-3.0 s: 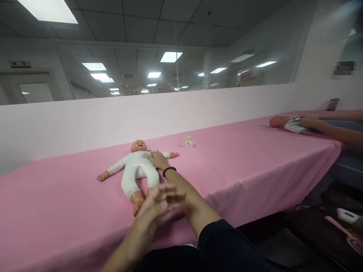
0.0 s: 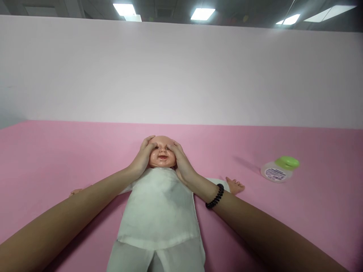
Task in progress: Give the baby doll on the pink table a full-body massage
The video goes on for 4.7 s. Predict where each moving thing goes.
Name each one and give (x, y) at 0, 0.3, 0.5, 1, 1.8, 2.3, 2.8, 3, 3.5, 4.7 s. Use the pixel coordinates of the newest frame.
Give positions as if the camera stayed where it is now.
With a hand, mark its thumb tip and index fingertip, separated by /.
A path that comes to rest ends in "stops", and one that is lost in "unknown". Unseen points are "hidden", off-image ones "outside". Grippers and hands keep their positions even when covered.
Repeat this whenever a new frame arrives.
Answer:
left hand: (156, 141)/(155, 137) (158, 142)/(155, 137) (158, 143)/(155, 137) (160, 143)/(155, 137) (156, 142)/(154, 137) (158, 143)/(155, 137) (159, 143)/(155, 137) (156, 143)/(155, 137) (157, 143)/(155, 137) (159, 165)/(155, 135)
right hand: (167, 143)/(169, 140) (166, 144)/(169, 140) (166, 145)/(169, 140) (166, 145)/(169, 140) (168, 144)/(169, 141) (167, 144)/(169, 141) (166, 144)/(169, 140) (168, 144)/(170, 140) (167, 144)/(170, 141) (165, 165)/(170, 138)

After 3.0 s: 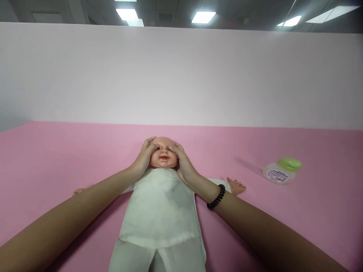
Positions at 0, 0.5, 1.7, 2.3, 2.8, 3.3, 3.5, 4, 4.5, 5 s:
left hand: (158, 143)/(156, 138) (159, 143)/(156, 138) (161, 165)/(157, 136) stops
right hand: (169, 145)/(171, 141) (168, 144)/(171, 141) (166, 165)/(171, 139) stops

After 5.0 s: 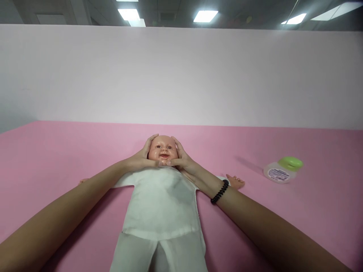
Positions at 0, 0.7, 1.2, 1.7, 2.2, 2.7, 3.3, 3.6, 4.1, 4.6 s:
baby doll in white suit: (162, 209) (161, 208) (162, 207) (161, 205) (160, 196) (161, 193) (161, 204) (160, 201) (161, 188) (160, 189)
left hand: (164, 163)/(158, 135) (164, 162)/(158, 135) (163, 159)/(159, 135) (149, 156)/(151, 144) (111, 183)/(106, 182) (95, 187)/(90, 185) (93, 189)/(78, 193) (91, 193)/(82, 191) (96, 186)/(89, 179) (95, 187)/(89, 183)
right hand: (166, 163)/(173, 137) (167, 162)/(173, 137) (167, 156)/(173, 137) (181, 151)/(174, 152) (224, 186)/(224, 190) (246, 193)/(252, 194) (254, 197)/(250, 192) (250, 195)/(249, 193) (274, 182)/(271, 168) (264, 183)/(263, 168)

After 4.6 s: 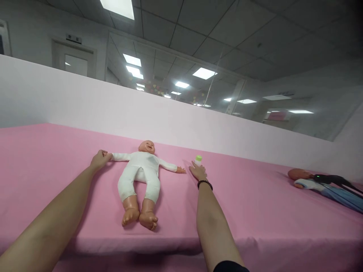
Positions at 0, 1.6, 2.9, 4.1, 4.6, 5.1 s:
small clear bottle with green cap: (198, 162) hidden (163, 172) (183, 175) stops
left hand: (111, 156)/(107, 155) (153, 149)/(162, 158) (152, 150)/(161, 160) unknown

